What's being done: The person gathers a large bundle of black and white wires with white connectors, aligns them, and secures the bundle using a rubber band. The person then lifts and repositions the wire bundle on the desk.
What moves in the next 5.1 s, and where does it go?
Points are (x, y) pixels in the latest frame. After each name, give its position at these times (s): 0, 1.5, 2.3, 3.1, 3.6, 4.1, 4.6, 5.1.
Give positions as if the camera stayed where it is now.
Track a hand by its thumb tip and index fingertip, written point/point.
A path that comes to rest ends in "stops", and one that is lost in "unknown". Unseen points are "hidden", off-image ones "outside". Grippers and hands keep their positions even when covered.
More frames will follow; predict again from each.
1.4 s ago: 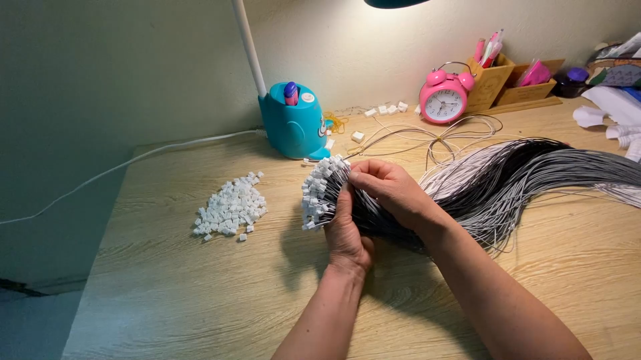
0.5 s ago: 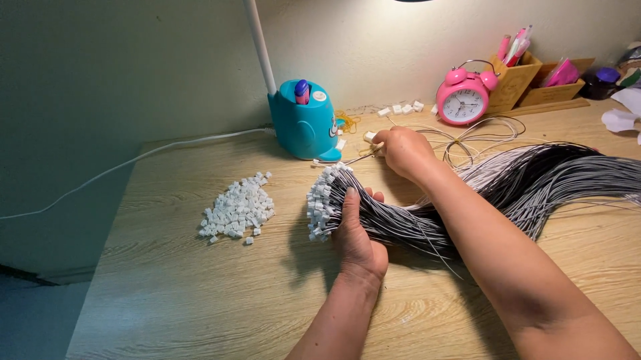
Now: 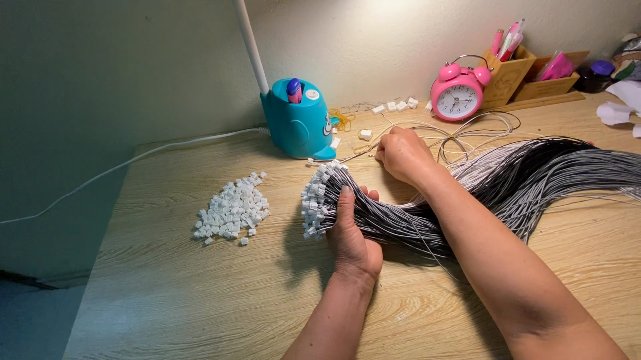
large bundle of black, grey and white wires with white connectors: (491, 190) (504, 190) (496, 192) (490, 194) (494, 194) (496, 193) (498, 191) (512, 179)
thin looped wire set with one white connector: (443, 136) (447, 135) (441, 139) (436, 142) (440, 141) (444, 141) (450, 138) (463, 126)
left hand: (348, 189)/(354, 189) (348, 191)/(355, 190) (349, 187)/(356, 188) (350, 184)/(361, 184) (347, 178)/(359, 178) (349, 180)/(360, 180) (363, 173)/(368, 174) (383, 154)/(385, 157)
right hand: (379, 156)/(384, 156) (342, 164)/(342, 155) (369, 163)/(369, 168) (356, 173)/(359, 177) (352, 179)/(354, 179) (357, 172)/(361, 176) (362, 168)/(363, 171) (380, 149)/(380, 150)

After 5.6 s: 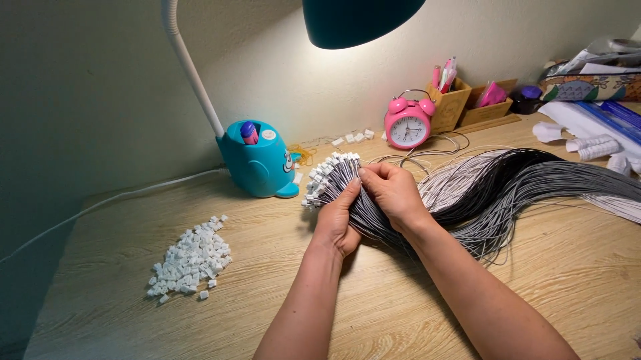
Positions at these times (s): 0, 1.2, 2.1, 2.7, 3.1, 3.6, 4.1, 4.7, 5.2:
large bundle of black, grey and white wires with white connectors: (471, 200) (474, 201) (478, 201) (464, 229) (499, 215) (508, 210) (491, 216) (517, 184) (551, 167)
left hand: (361, 178)/(365, 179) (362, 180)/(368, 180) (359, 183)/(365, 181) (363, 226)/(368, 225) (361, 231)/(368, 226) (360, 229)/(365, 225) (349, 216)/(355, 214) (412, 83)/(401, 82) outside
right hand: (357, 170)/(359, 170) (364, 167)/(364, 168) (362, 168)/(362, 166) (452, 103)/(452, 102) (365, 173)/(359, 173) (385, 188)/(374, 186) (408, 264)/(417, 221) (612, 224)/(612, 232) outside

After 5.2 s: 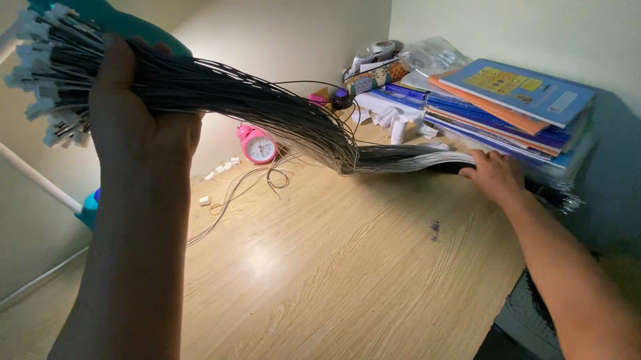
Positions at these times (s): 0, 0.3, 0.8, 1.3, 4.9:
large bundle of black, grey and white wires with white connectors: (320, 138) (306, 118) (342, 172) (330, 186) (336, 198)
left hand: (127, 39)/(124, 45) (45, 68)/(53, 73) (159, 185)/(163, 187) (215, 219)/(227, 217) (228, 229)/(239, 222)
right hand: (460, 170)/(473, 157) (535, 116)/(550, 95) (525, 134)/(544, 125) (392, 151)/(398, 136) outside

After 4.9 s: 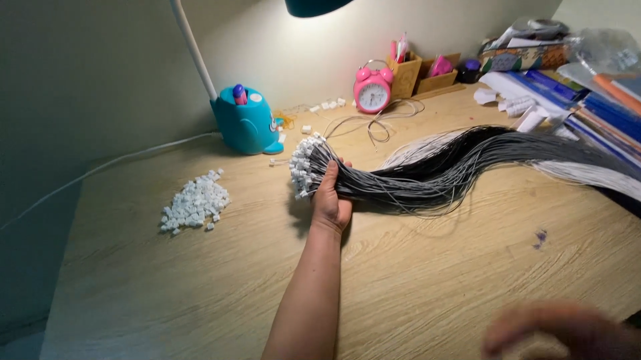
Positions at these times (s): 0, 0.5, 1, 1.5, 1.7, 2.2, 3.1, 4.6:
large bundle of black, grey and white wires with white connectors: (451, 170) (439, 164) (435, 164) (444, 167) (440, 164) stops
right hand: outside/(497, 342) (330, 151)/(331, 166) (340, 150)/(330, 146) (332, 160)/(333, 157) (336, 152)/(336, 155) (339, 151)/(338, 153) (346, 158)/(336, 156) (335, 162)/(341, 163)

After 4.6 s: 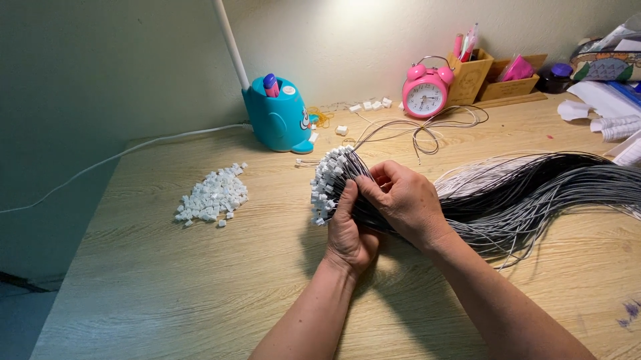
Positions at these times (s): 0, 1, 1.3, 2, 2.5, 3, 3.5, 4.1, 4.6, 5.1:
large bundle of black, grey and white wires with white connectors: (491, 202) (506, 198) (506, 197) (511, 196) (524, 194) (520, 195) (511, 216) (494, 201) (483, 207) (480, 207)
left hand: (352, 179)/(368, 176) (354, 181)/(371, 176) (350, 183)/(367, 177) (354, 181)/(370, 175) (356, 180)/(368, 175) (355, 179)/(367, 175) (353, 180)/(369, 177) (369, 187)/(366, 178) (388, 199)/(386, 183) (371, 192)/(372, 187)
right hand: (359, 180)/(367, 181) (377, 206)/(383, 189) (383, 203)/(390, 198) (398, 166)/(399, 170) (400, 182)/(390, 178) (402, 200)/(397, 192) (431, 203)/(429, 196) (353, 180)/(350, 178) (345, 166)/(342, 164) (332, 162)/(333, 158)

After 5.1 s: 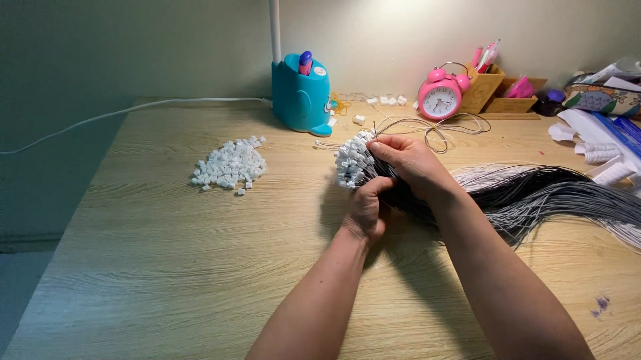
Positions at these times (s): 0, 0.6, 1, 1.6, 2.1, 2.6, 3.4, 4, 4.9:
large bundle of black, grey and white wires with white connectors: (501, 200) (519, 198) (518, 214) (527, 202) (536, 202) (552, 201) (568, 222) (552, 226) (544, 222)
left hand: (398, 177)/(398, 174) (412, 171)/(400, 162) (427, 174)/(405, 156) (415, 175)/(402, 166) (383, 159)/(388, 158) (430, 177)/(418, 164) (434, 197)/(416, 186) (406, 197)/(395, 193) (409, 194)/(395, 178)
right hand: (366, 145)/(365, 142) (380, 148)/(380, 139) (383, 136)/(379, 138) (427, 137)/(420, 136) (401, 190)/(395, 175) (424, 190)/(412, 175) (434, 149)/(429, 145) (405, 174)/(397, 178) (322, 184)/(313, 174)

